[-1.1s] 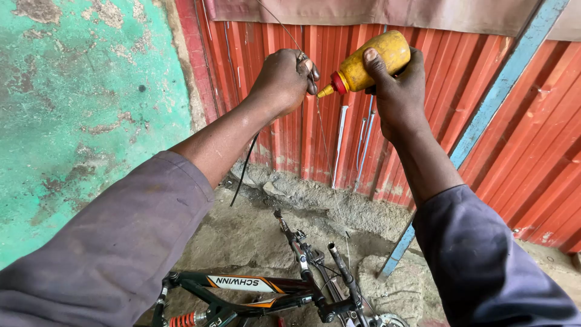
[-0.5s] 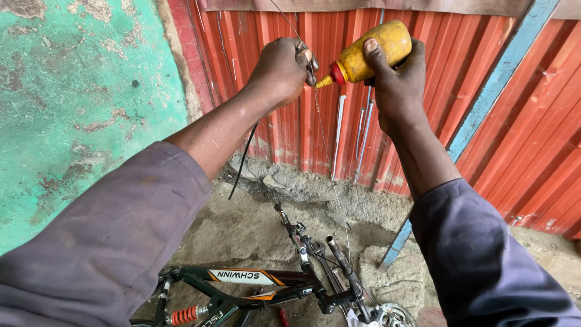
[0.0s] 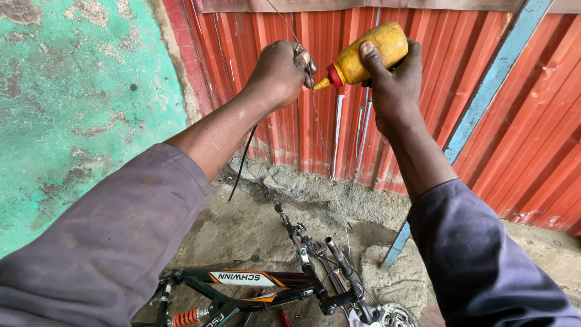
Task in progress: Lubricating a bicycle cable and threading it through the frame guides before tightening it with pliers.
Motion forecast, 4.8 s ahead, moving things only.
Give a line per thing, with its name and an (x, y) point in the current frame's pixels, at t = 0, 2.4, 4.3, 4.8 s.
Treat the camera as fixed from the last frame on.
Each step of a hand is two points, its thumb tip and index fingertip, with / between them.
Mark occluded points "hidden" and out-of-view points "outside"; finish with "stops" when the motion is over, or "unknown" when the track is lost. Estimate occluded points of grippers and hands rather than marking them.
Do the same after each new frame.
yellow oil squeeze bottle with red cap: (369, 56) hidden hidden outside
black cable housing: (246, 151) (262, 153) hidden (282, 159)
thin steel inner cable: (320, 132) (327, 141) (351, 198) (354, 147)
left hand: (306, 59)/(310, 70) (297, 65)/(297, 66) (356, 106)/(358, 120) (345, 71)/(351, 87)
right hand: (367, 47)/(385, 39) outside unknown

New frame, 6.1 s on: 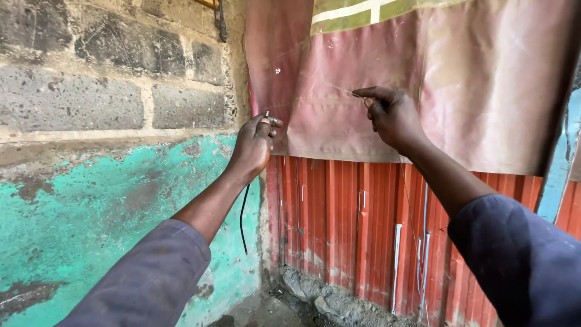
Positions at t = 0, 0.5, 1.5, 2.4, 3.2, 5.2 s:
black cable housing: (244, 200) (231, 170) hidden (210, 219) (215, 213) (270, 173)
thin steel inner cable: (350, 93) (352, 109) (336, 149) (324, 160) (320, 166) hidden
left hand: (265, 123)/(282, 128) (225, 87)/(238, 83) (268, 182)/(280, 186) (274, 180)/(288, 184) (286, 184)/(292, 184) (337, 173)/(343, 174)
right hand: (370, 102)/(360, 95) (367, 114)/(358, 112) (358, 149)/(351, 148) (347, 156)/(343, 158) (341, 161)/(336, 162) unknown

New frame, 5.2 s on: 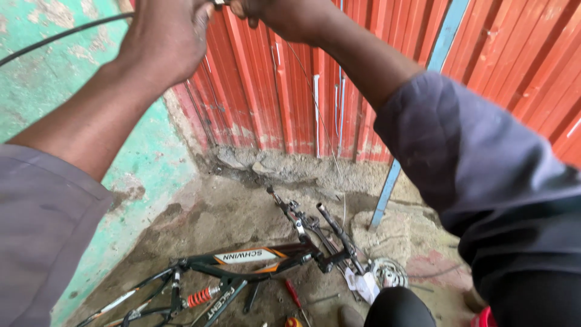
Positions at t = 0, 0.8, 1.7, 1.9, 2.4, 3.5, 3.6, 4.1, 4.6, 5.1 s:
black cable housing: (77, 29) outside outside outside (143, 4) (181, 27) (160, 7) (149, 20) outside (275, 24)
thin steel inner cable: hidden (272, 27) (287, 54) (285, 61) (297, 67) (292, 78) (291, 80) (351, 202) (360, 211) (363, 198)
left hand: (202, 8)/(214, 11) (230, 15)/(230, 22) (257, 52)/(256, 52) (261, 58)/(264, 59) (263, 57)/(254, 60) (263, 71)/(263, 79) (266, 72)/(267, 82) (271, 77)/(273, 78) (273, 47)/(272, 49) outside

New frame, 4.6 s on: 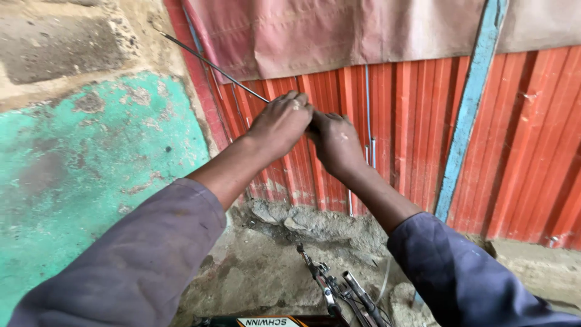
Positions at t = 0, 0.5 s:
black cable housing: (236, 83) (305, 99)
thin steel inner cable: (386, 272) (387, 259)
left hand: (302, 117)/(301, 118) (179, 73)/(177, 18)
right hand: (309, 136)/(309, 128) (350, 129)/(337, 125)

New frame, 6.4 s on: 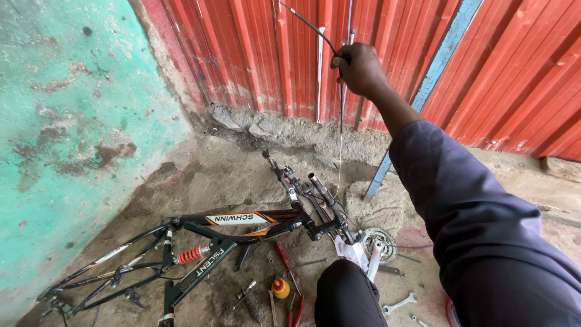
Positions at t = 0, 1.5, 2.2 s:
black cable housing: (334, 52) (361, 67) (365, 76)
thin steel inner cable: (340, 168) (233, 35) (229, 111)
right hand: (336, 62)/(334, 67) (364, 80)/(360, 87) (367, 88)/(362, 93)

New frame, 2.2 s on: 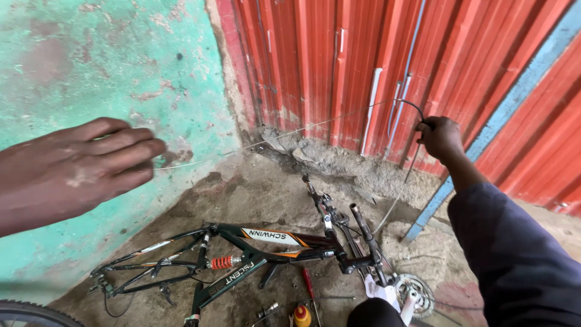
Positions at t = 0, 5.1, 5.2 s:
black cable housing: (422, 115) (350, 224) (350, 224)
thin steel inner cable: (290, 133) (290, 240) (290, 240)
left hand: (104, 187)/(133, 172) (178, 212)/(176, 202) (196, 215)/(196, 204)
right hand: (422, 127)/(416, 131) (379, 232)/(371, 224) (377, 231)/(370, 224)

